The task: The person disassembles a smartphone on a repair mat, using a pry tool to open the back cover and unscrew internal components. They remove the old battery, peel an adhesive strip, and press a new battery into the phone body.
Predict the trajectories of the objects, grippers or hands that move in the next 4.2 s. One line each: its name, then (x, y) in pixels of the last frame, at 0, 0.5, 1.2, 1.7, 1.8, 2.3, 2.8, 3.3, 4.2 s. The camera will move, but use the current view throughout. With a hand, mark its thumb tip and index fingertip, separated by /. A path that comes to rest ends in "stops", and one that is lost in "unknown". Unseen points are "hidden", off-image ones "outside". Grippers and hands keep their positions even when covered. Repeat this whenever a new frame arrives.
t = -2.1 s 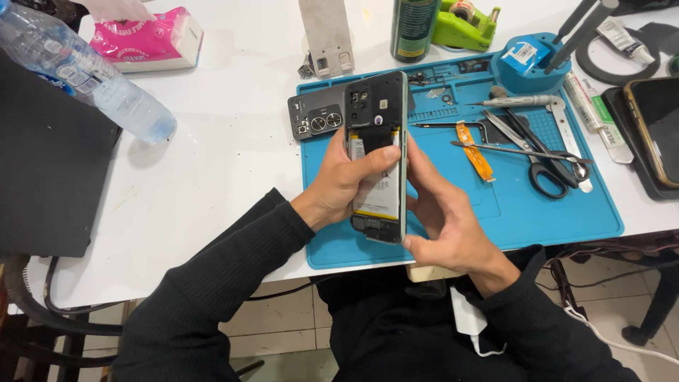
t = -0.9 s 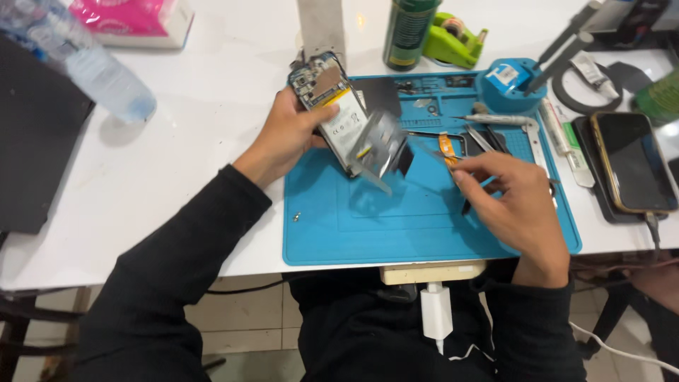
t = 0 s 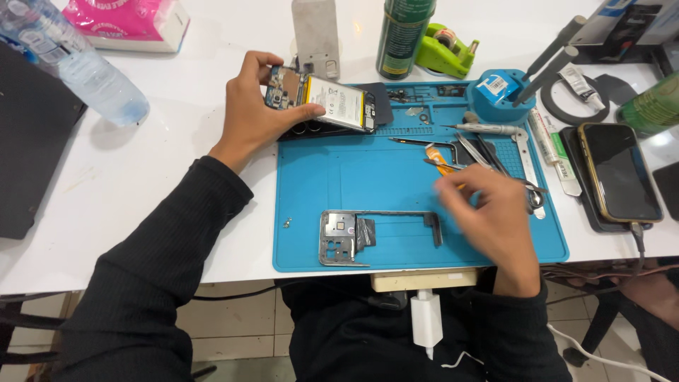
opened smartphone body with white battery: (321, 101) (339, 108) (357, 112) (358, 114) (358, 115) (357, 113) stops
gray phone midframe: (352, 235) (352, 235) (352, 235) (362, 241) (363, 241) (405, 215) (405, 215) (366, 222) (380, 188)
thin L-shaped frame rail piece: (424, 143) (424, 143) (441, 156) (439, 156) (439, 156) (439, 156) (442, 150) (456, 132) (428, 208)
left hand: (320, 109)/(282, 66) (332, 139)/(291, 83) (344, 133)/(321, 85) (344, 134)/(335, 109) (343, 132)/(334, 107) (344, 122)/(336, 104) (362, 184)/(357, 166) (357, 258)/(387, 200) (372, 221)/(379, 184)
right hand: (440, 186)/(440, 182) (460, 169)/(461, 150) (443, 165)/(446, 147) (433, 217)/(432, 211) (432, 217)/(436, 210) (309, 221)/(316, 217) (467, 149)/(462, 138) (458, 138)/(465, 136) (453, 218)/(447, 203)

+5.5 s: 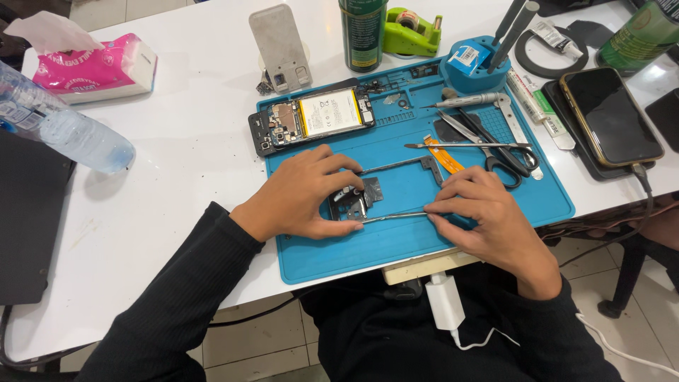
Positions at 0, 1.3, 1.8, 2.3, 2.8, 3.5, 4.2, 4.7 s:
thin L-shaped frame rail piece: (401, 215) (421, 211) (418, 211) (416, 208) (412, 210) (407, 212) (406, 212) (389, 219)
left hand: (357, 229)/(354, 192) (379, 228)/(369, 217) (378, 227)/(372, 217) (377, 226)/(372, 217) (367, 229)/(364, 220) stops
right hand: (434, 222)/(428, 210) (463, 207)/(472, 188) (445, 219)/(454, 203) (443, 215)/(450, 199) (442, 216)/(443, 197) (435, 217)/(435, 208) (421, 224)/(418, 203) (398, 227)/(397, 219)

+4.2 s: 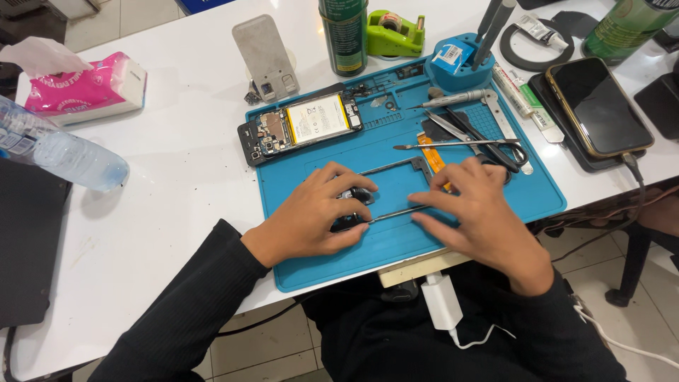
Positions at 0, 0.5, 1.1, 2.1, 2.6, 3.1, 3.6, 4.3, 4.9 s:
thin L-shaped frame rail piece: (401, 212) (385, 220) stops
right hand: (418, 223)/(414, 202) (396, 228)/(393, 219) (396, 229)/(391, 220) (387, 235)/(384, 225) stops

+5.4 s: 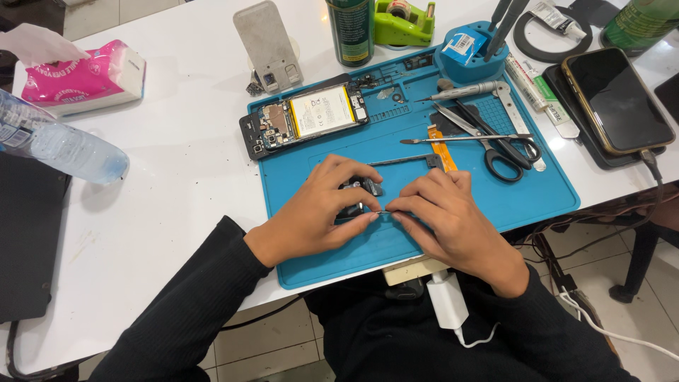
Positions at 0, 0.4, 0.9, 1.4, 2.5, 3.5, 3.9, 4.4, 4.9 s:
left hand: (370, 223)/(372, 214) (370, 224)/(378, 213) (373, 228)/(376, 214) (373, 225)/(381, 211) (359, 227)/(368, 199) stops

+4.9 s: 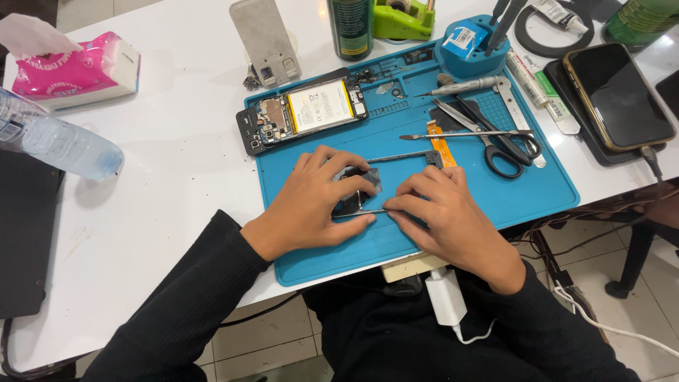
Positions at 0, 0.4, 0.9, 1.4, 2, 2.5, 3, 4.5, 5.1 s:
thin L-shaped frame rail piece: (381, 210) (415, 207) (416, 207) (414, 207) (413, 208) (414, 207) (412, 210) (400, 195) (400, 195)
left hand: (368, 222)/(368, 197) (369, 223)/(372, 192) (372, 225)/(370, 213) (366, 222)/(369, 215) (368, 226)/(370, 218) (374, 223)/(369, 217) (374, 229)/(370, 219) (358, 216)/(359, 208) (347, 218)/(358, 210)
right hand: (393, 221)/(390, 210) (433, 219)/(437, 181) (450, 216)/(458, 199) (448, 215)/(456, 201) (449, 214)/(455, 202) (448, 215)/(455, 202) (447, 213)/(452, 201) (431, 200)/(438, 185) (434, 198)/(436, 185)

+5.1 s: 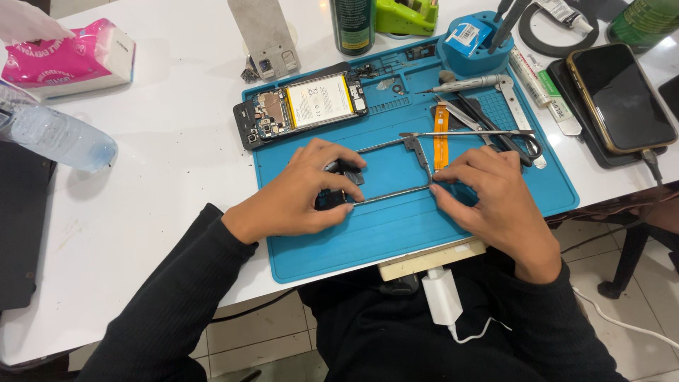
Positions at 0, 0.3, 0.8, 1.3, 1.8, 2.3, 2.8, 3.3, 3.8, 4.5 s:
gray phone midframe: (351, 177) (351, 177) (350, 176) (350, 178) (352, 179) (353, 179) (352, 180) (337, 179) stops
thin L-shaped frame rail piece: (399, 192) (398, 193) (396, 192) (384, 196) (371, 202) (372, 203) (371, 202) (381, 193) stops
left hand: (346, 213)/(356, 206) (346, 214)/(359, 207) (346, 215)/(357, 208) (346, 216)/(356, 208) (351, 218)/(361, 208) (354, 216)/(362, 207) (351, 216)/(361, 207) (335, 184)/(336, 162) (293, 144)/(264, 70) (290, 134)/(268, 86)
right hand: (434, 195)/(436, 182) (433, 198)/(436, 182) (425, 196)/(437, 183) (393, 214)/(395, 194) (385, 208)/(386, 199) (386, 210)/(388, 200) (385, 211)/(384, 196) (394, 209)/(392, 179) (389, 203)/(388, 171) (387, 203)/(384, 170)

